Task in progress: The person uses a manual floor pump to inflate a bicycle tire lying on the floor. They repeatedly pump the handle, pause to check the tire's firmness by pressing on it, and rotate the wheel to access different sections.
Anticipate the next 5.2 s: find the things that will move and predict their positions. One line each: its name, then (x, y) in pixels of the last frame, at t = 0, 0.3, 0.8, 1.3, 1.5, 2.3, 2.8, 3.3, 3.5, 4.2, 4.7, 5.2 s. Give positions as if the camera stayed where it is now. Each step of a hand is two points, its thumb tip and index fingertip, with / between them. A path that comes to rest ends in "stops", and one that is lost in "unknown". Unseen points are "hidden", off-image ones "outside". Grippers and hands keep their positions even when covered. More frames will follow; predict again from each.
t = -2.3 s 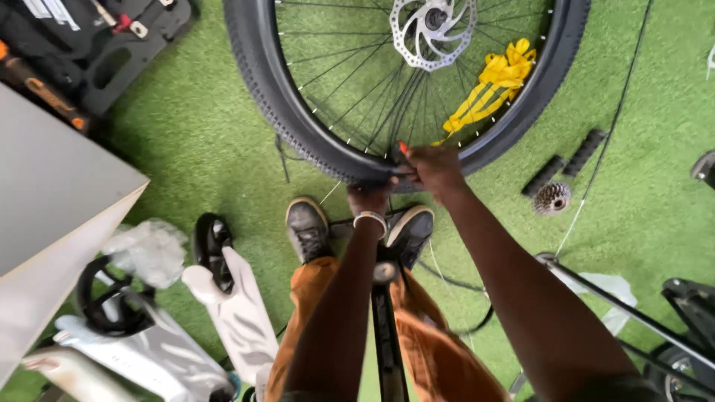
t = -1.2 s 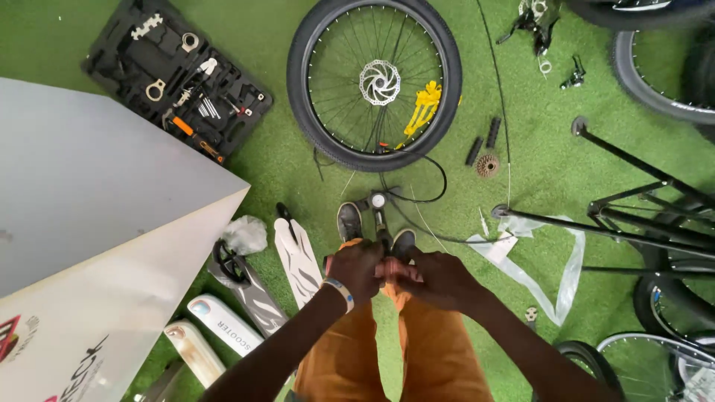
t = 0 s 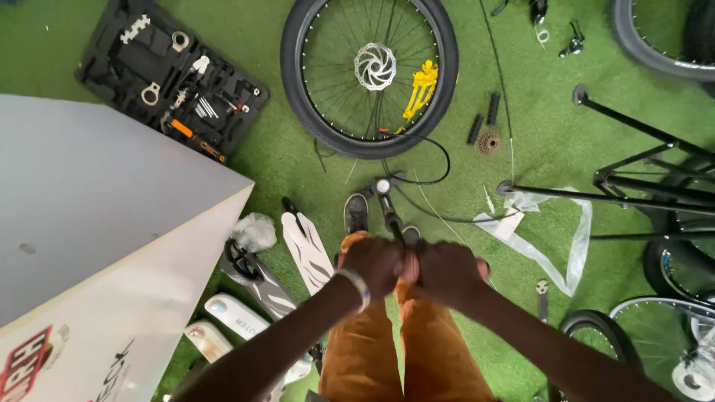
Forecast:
black floor pump with salmon handle: (393, 226) (389, 228) (387, 208) (400, 243) (393, 218) (402, 243) (388, 204) (393, 208) (402, 230) (389, 198) (396, 225) (384, 181)
left hand: (390, 277)/(394, 266) (381, 270)/(381, 264) (383, 229)/(379, 233) (402, 309)/(402, 301) (398, 265)/(388, 261) (397, 312)/(395, 300) (386, 222)/(379, 228) (392, 247)/(389, 242) (403, 306)/(405, 300) (396, 221)/(384, 222) (395, 285)/(390, 281) (373, 192)/(368, 198)
right hand: (418, 277)/(424, 261) (409, 266)/(413, 259) (400, 228)/(404, 224) (432, 297)/(442, 294) (410, 251)/(416, 252) (437, 308)/(446, 294) (404, 221)/(409, 225) (408, 252)/(418, 245) (444, 309)/(452, 295) (403, 219)/(409, 221) (434, 279)/(442, 273) (396, 188)/(402, 197)

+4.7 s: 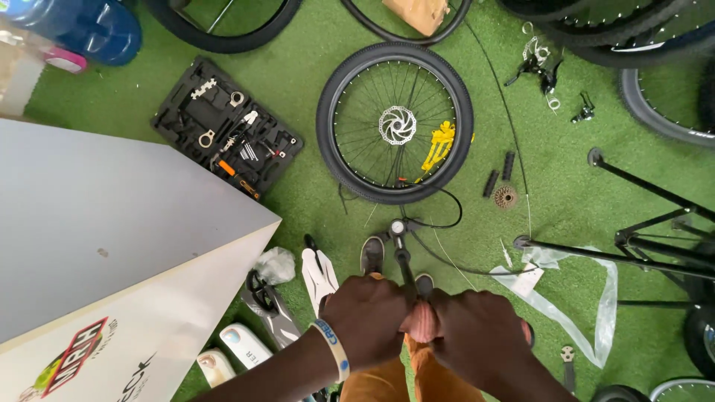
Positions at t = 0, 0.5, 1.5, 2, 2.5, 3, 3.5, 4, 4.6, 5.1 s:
black floor pump with salmon handle: (406, 270) (399, 230) (399, 250) (403, 250) (397, 245) (382, 221) (366, 233) (288, 212) (298, 230) (300, 213)
left hand: (396, 322)/(393, 319) (387, 238)/(382, 243) (387, 262)/(382, 263) (396, 266)/(394, 267) (387, 259)/(389, 250) (360, 222)/(336, 221) (363, 231)/(354, 226) (288, 211)/(290, 210) (311, 217)/(294, 223) (349, 240)/(341, 240)
right hand: (433, 320)/(442, 316) (408, 236)/(413, 244) (411, 258)/(416, 264) (412, 265)/(417, 263) (407, 264)/(399, 239) (376, 220)/(383, 209) (358, 224)/(361, 208) (362, 204)/(366, 196) (368, 217)/(373, 210) (432, 190)/(436, 191)

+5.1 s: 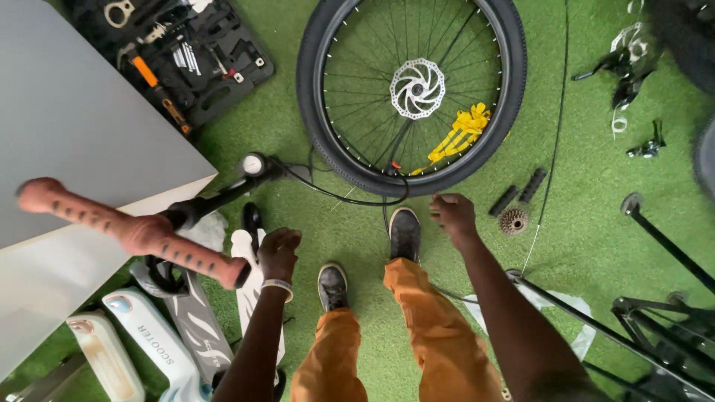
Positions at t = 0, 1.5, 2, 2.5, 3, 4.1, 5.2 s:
bicycle wheel with black tire and disc rotor: (414, 86) (410, 91) (403, 87) (408, 100) (412, 99) (417, 109) (418, 98)
left hand: (298, 228)/(288, 225) (337, 124)/(318, 126) (328, 117)/(309, 115) (325, 111)/(303, 108) (324, 107)/(302, 103) (320, 119)/(295, 110) (320, 88)/(309, 83)
right hand: (433, 193)/(437, 195) (465, 146)/(468, 148) (532, 89)/(528, 90) (491, 119)/(498, 124) (490, 122)/(499, 130) (499, 159)/(494, 164) (499, 135)/(497, 130)

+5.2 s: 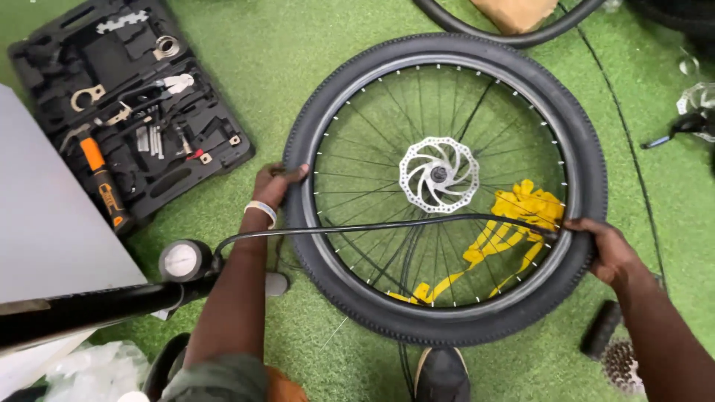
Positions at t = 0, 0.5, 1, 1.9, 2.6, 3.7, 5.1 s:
bicycle wheel with black tire and disc rotor: (441, 182) (443, 185) (441, 186) (444, 187) (465, 204) (466, 212) (444, 231)
left hand: (309, 170)/(298, 171) (321, 179)/(296, 186) (269, 168)/(265, 175) (304, 177)/(287, 173) (331, 259)/(294, 273) (368, 132)/(347, 109) (316, 246)/(295, 247)
right hand: (568, 228)/(560, 223) (557, 214)/(570, 219) (566, 209)/(578, 219) (562, 208)/(581, 222) (614, 231)/(604, 246) (593, 232)/(602, 244) (619, 188)/(648, 180)

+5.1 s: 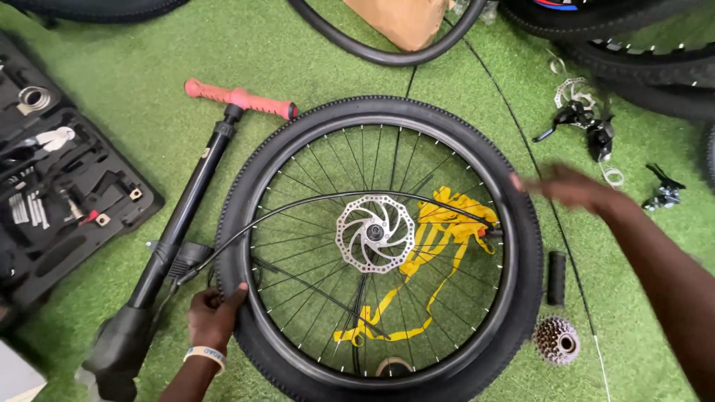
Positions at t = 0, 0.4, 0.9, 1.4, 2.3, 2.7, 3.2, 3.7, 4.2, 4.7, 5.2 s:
bicycle wheel with black tire and disc rotor: (377, 241) (373, 241) (377, 239) (377, 241) (374, 221) (382, 216) (375, 214) stops
black floor pump with salmon handle: (182, 218) (182, 218) (182, 218) (182, 218) (182, 218) (182, 218) (182, 218) (176, 211) (218, 299) outside outside
left hand: (244, 286)/(223, 291) (271, 323)/(266, 333) (275, 325)/(262, 335) (277, 322)/(266, 330) (281, 308)/(267, 318) (292, 309)/(279, 319) (212, 261)/(172, 260) (190, 212)/(179, 211) (201, 340)/(172, 302) outside outside
right hand: (508, 184)/(534, 170) (423, 141)/(437, 113) (419, 144)/(435, 111) (511, 230)/(507, 247) (491, 297)/(489, 300) (508, 281)/(499, 284) (509, 288)/(553, 286) (322, 278)/(320, 252) unknown

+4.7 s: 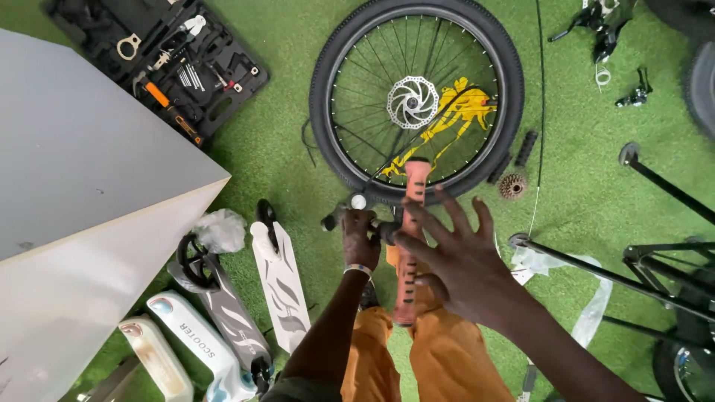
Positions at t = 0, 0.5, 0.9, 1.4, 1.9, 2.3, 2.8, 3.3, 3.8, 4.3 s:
black floor pump with salmon handle: (380, 231) (382, 275) (364, 281) (347, 275) (350, 297) (355, 262) (358, 303) (355, 292) (352, 258) (356, 318)
left hand: (372, 240)/(376, 218) (380, 274)/(387, 252) (367, 284)/(369, 261) (329, 332)/(324, 312) outside/(321, 378) (348, 317)/(327, 295) (339, 353)/(340, 330) (369, 342)/(351, 337) (356, 295)/(340, 293) (350, 363)/(344, 336)
right hand: (426, 279)/(398, 239) (413, 326)/(389, 290) (365, 337)/(357, 307) (337, 341)/(378, 309) (384, 379)/(397, 371) (373, 302)/(379, 308) (376, 354)/(390, 349) (393, 337)/(400, 351) (375, 287)/(377, 294) (381, 363)/(394, 350)

